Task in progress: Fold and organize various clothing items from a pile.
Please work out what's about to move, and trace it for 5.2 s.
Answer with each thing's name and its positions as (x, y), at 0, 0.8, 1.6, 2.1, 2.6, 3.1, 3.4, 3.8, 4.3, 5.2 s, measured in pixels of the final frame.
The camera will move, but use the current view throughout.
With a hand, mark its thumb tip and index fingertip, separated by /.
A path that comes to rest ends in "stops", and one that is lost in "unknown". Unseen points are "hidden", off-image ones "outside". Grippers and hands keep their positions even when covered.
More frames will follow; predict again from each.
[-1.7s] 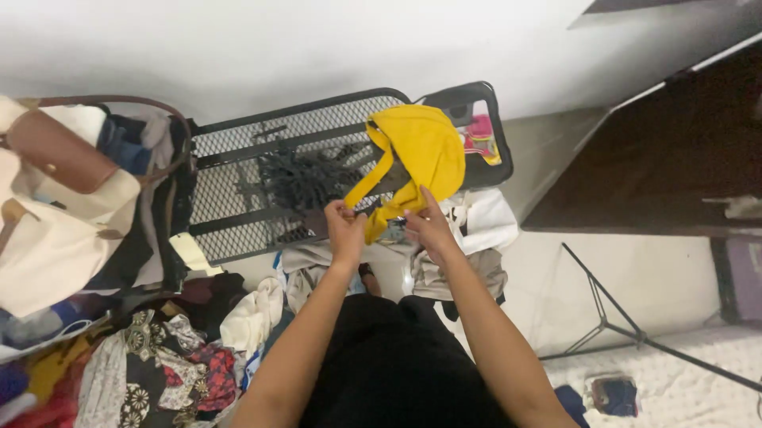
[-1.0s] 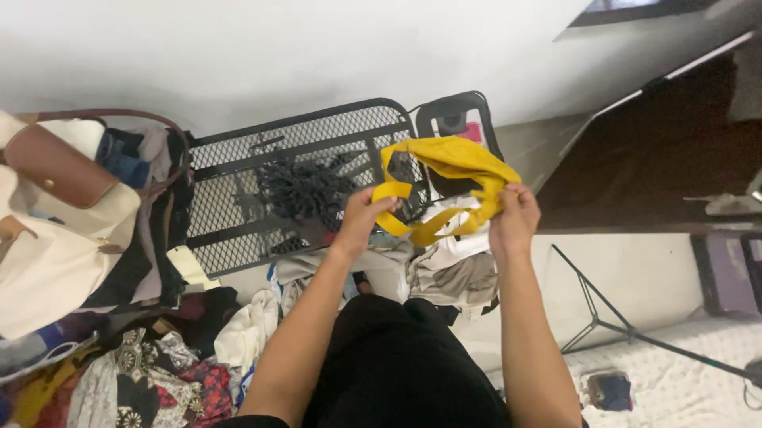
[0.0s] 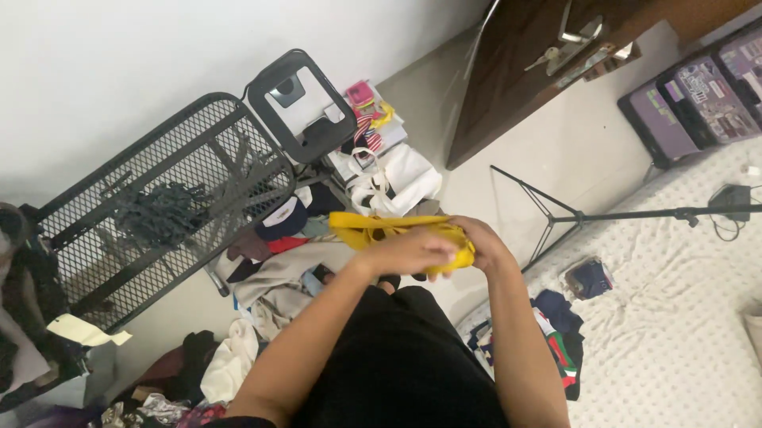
yellow fabric bag with strap: (399, 234) (441, 174) (398, 135) (385, 134) (381, 130) (368, 115) stops
left hand: (449, 252)/(452, 257) (430, 197)/(416, 198) (410, 170)/(411, 170) (401, 153)/(403, 151) (375, 150)/(377, 148) (382, 161)/(387, 157) (392, 172)/(393, 167) (334, 191)/(336, 181) (135, 325)/(130, 307) outside
right hand: (449, 223)/(439, 227) (448, 204)/(442, 195) (424, 169)/(434, 163) (409, 154)/(408, 145) (404, 142)/(407, 129) (413, 154)/(415, 143) (418, 166)/(416, 154) (373, 178)/(364, 163) (192, 247)/(177, 231) outside

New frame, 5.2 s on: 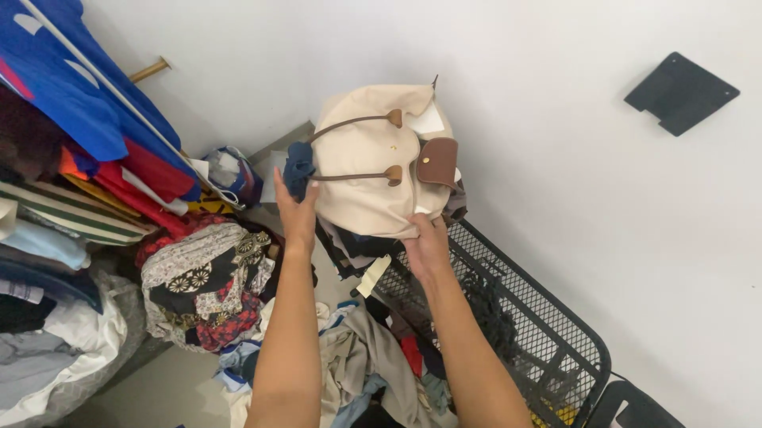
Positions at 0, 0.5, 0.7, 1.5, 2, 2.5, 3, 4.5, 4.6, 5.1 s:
beige tote bag with brown handles: (381, 160) (377, 145) (402, 161) outside outside outside outside outside outside outside
blue boxer briefs: (298, 169) (296, 164) (309, 156) (546, 324) (497, 319) (504, 333) stops
left hand: (315, 185)/(278, 168) (296, 171)/(291, 164) (312, 171)/(308, 162) (533, 298)/(529, 278) (545, 354)/(542, 327) outside outside outside outside outside
right hand: (412, 215)/(416, 197) (405, 198)/(395, 166) (430, 214)/(413, 176) outside outside outside outside outside outside outside

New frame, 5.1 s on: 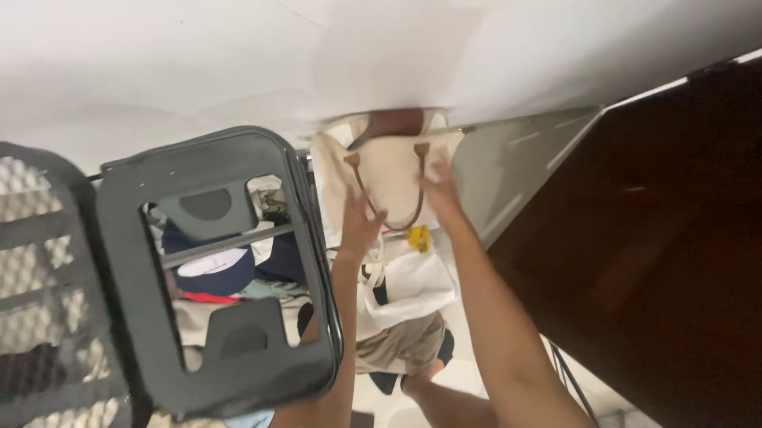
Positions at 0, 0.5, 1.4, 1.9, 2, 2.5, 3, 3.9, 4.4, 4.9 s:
beige tote bag with brown handles: (388, 172) (232, 220) stops
dark gray shaggy cloth: hidden hidden hidden hidden hidden hidden outside (355, 402) (338, 393) (338, 393)
left hand: (381, 205)/(350, 184) (379, 297)/(362, 274) outside outside outside outside outside outside outside unknown
right hand: (419, 178)/(441, 155) (403, 254)/(406, 233) outside outside outside outside unknown

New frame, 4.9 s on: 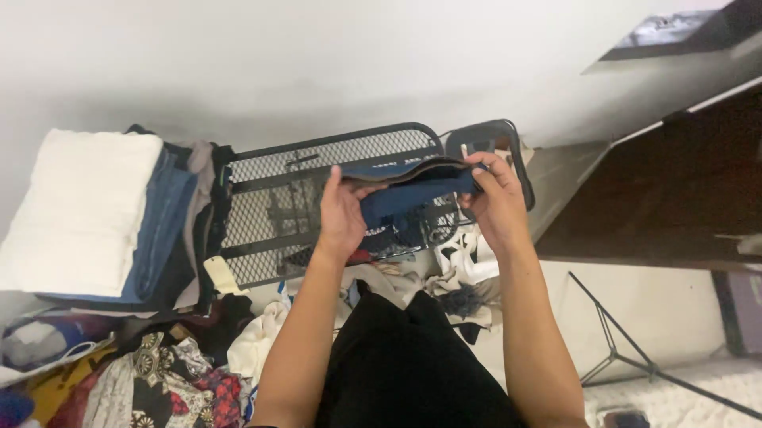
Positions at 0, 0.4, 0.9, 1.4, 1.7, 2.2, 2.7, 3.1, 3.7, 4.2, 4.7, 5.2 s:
blue boxer briefs: (414, 190) (375, 197) (383, 210) (369, 174) (356, 163) (359, 213) (319, 147) (350, 215) (342, 171) (370, 215) (371, 221) (401, 242)
left hand: (336, 171)/(366, 166) (363, 194)/(359, 166) (381, 211)/(388, 191) (348, 201)/(339, 169) (306, 200)/(310, 180) (290, 201)/(298, 189) (352, 154)/(355, 143) (358, 180)/(362, 158) (337, 204)/(338, 188) (359, 258)/(356, 246) (356, 233)/(327, 212) (383, 237)/(381, 225)
right hand: (477, 170)/(480, 157) (404, 187)/(394, 168) (416, 170)/(406, 157) (414, 144)/(407, 141) (425, 125)/(419, 124) (444, 129)/(437, 129) (362, 174)/(361, 162) (380, 186)/(382, 120) (401, 197)/(391, 176) (406, 247)/(400, 232) (396, 227)/(414, 210) (423, 251)/(421, 241)

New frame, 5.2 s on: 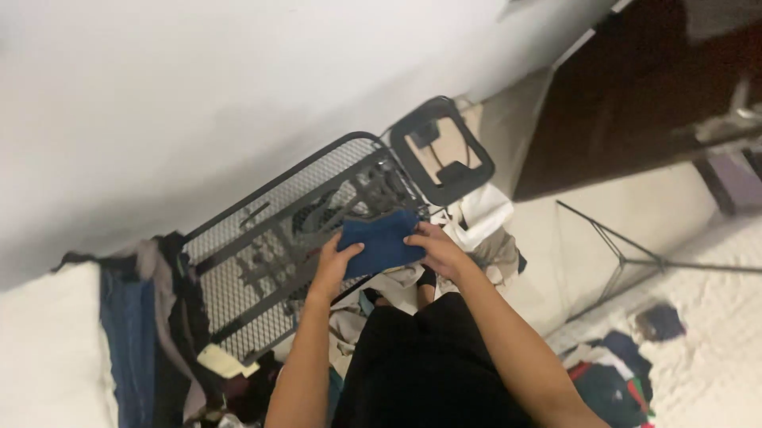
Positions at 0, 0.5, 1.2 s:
blue boxer briefs: (381, 243) (515, 272) outside
left hand: (363, 242)/(358, 231) (492, 263)/(500, 247) (691, 393)/(695, 384)
right hand: (407, 240)/(402, 230) (545, 291)/(540, 269) outside

